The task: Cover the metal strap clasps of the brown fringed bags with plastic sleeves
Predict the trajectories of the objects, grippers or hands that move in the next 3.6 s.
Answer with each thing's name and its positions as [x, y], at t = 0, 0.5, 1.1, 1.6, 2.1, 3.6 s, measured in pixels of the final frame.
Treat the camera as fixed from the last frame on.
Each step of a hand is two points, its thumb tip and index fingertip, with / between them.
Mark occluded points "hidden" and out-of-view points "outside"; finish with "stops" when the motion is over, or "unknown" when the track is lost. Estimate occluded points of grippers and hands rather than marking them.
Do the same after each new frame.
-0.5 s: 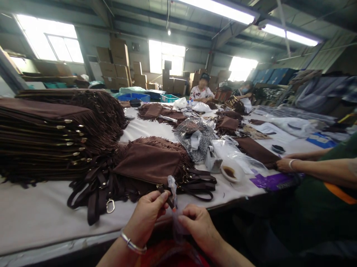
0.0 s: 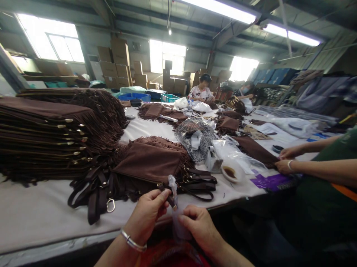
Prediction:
translucent plastic sleeve: [179, 224] [179, 225] [179, 225] [166, 232] [156, 219] [159, 214]
brown bag strap with metal clasp: [170, 199] [169, 199] [169, 201] [160, 207] [156, 206] [154, 204]
left hand: [171, 191]/[168, 200] [171, 192]/[167, 203] [172, 193]/[167, 205] [159, 205]/[162, 211] [156, 201]/[156, 209] [155, 201]/[159, 207]
right hand: [180, 218]/[180, 224] [179, 219]/[180, 225] [180, 219]/[180, 225] [163, 213]/[166, 223] [158, 207]/[163, 218] [155, 200]/[159, 201]

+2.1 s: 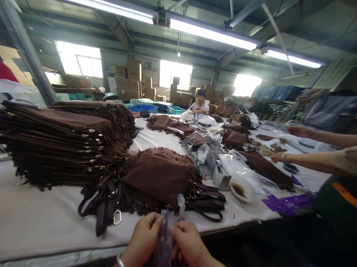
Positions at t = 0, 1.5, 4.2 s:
translucent plastic sleeve: [164, 236] [167, 231] [165, 219]
right hand: [167, 223]/[171, 236] [164, 215]/[168, 216] [223, 188]/[221, 194]

